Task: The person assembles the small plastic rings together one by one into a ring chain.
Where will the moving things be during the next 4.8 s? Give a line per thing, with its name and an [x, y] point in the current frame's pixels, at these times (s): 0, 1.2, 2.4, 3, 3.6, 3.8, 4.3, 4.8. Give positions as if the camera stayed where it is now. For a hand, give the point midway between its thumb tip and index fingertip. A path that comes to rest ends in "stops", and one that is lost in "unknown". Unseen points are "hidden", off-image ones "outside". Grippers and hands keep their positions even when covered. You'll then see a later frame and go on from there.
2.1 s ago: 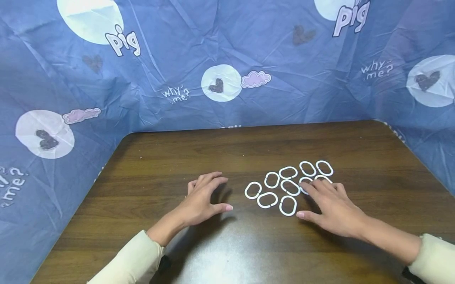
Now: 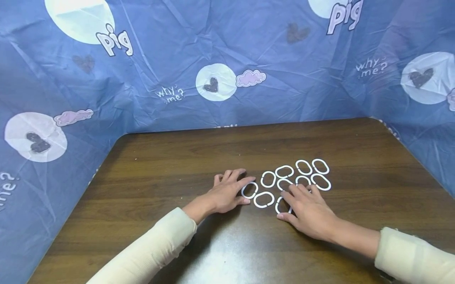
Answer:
white plastic ring: [250, 190] [248, 191] [249, 190] [248, 192] [244, 183] [245, 182] [245, 178] [248, 177]
white plastic ring: [284, 206] [284, 206] [286, 204] [287, 200] [286, 184] [284, 179] [277, 179] [268, 182]
left hand: [250, 187] [246, 190] [248, 189] [248, 193] [244, 184] [245, 183] [245, 178] [247, 177]
right hand: [274, 201] [275, 202] [277, 199] [277, 195] [276, 181] [275, 178] [267, 177] [261, 181]

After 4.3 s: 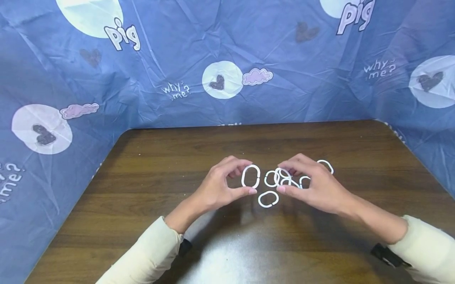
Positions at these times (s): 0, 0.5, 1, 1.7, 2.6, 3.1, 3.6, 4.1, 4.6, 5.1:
white plastic ring: [251, 177] [254, 176] [256, 177] [259, 185] [266, 184] [262, 187] [259, 191] [257, 189] stops
white plastic ring: [283, 178] [274, 181] [272, 184] [269, 183] [274, 182] [270, 183] [264, 180] [261, 176] stops
left hand: [250, 177] [253, 176] [255, 178] [259, 185] [255, 184] [255, 184] [249, 178] [246, 174] stops
right hand: [273, 176] [266, 180] [265, 183] [265, 180] [267, 178] [265, 180] [267, 179] [273, 173] [291, 169] [304, 167]

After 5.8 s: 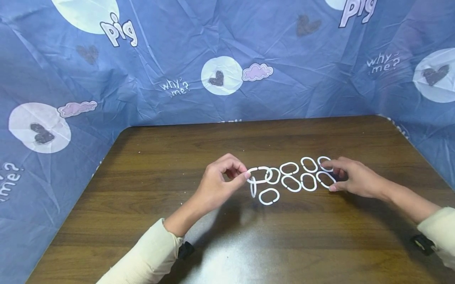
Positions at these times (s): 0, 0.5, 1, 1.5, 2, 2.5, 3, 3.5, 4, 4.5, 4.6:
white plastic ring: [326, 180] [326, 180] [326, 179] [326, 179] [320, 169] [312, 162] [306, 156] [295, 155] [283, 155] [277, 157] [276, 157]
right hand: [317, 175] [317, 176] [317, 177] [315, 176] [310, 170] [304, 163] [298, 158] [287, 157] [276, 156] [271, 157] [270, 157]

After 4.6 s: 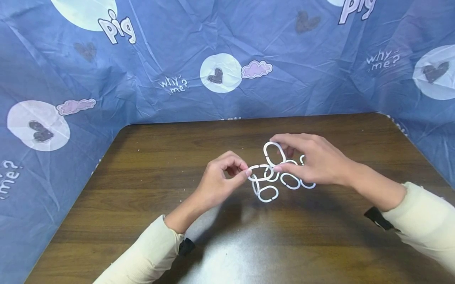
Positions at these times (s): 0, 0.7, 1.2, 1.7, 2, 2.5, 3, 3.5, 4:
white plastic ring: [258, 184] [256, 184] [256, 183] [255, 180] [251, 182] [265, 191] [260, 185] [256, 188] [256, 194]
white plastic ring: [260, 173] [260, 172] [259, 173] [253, 170] [253, 171] [262, 176] [260, 172] [256, 177] [256, 183]
white plastic ring: [274, 154] [266, 162] [267, 165] [272, 174] [271, 181] [264, 175] [267, 167] [264, 171] [262, 168]
right hand: [269, 155] [261, 163] [260, 168] [266, 178] [263, 181] [262, 173] [262, 166] [259, 170] [263, 168]

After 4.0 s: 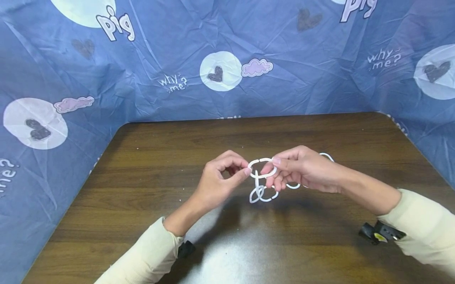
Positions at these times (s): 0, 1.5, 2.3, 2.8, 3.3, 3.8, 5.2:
white plastic ring: [326, 160] [326, 160] [326, 160] [327, 159] [328, 159] [333, 152] [316, 144]
right hand: [264, 168] [304, 155] [316, 158] [316, 159] [317, 159] [322, 153] [304, 146]

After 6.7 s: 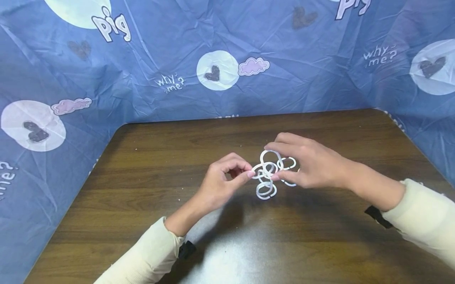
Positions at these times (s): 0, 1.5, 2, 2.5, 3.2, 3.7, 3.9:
white plastic ring: [264, 189] [258, 196] [256, 199] [256, 204] stops
white plastic ring: [265, 180] [260, 189] [258, 194] [257, 196] [253, 192] stops
white plastic ring: [264, 170] [261, 178] [259, 182] [256, 182] stops
white plastic ring: [271, 162] [268, 168] [264, 171] [261, 169] stops
right hand: [264, 164] [264, 168] [264, 169] [285, 155] [305, 151] [302, 156] [300, 157]

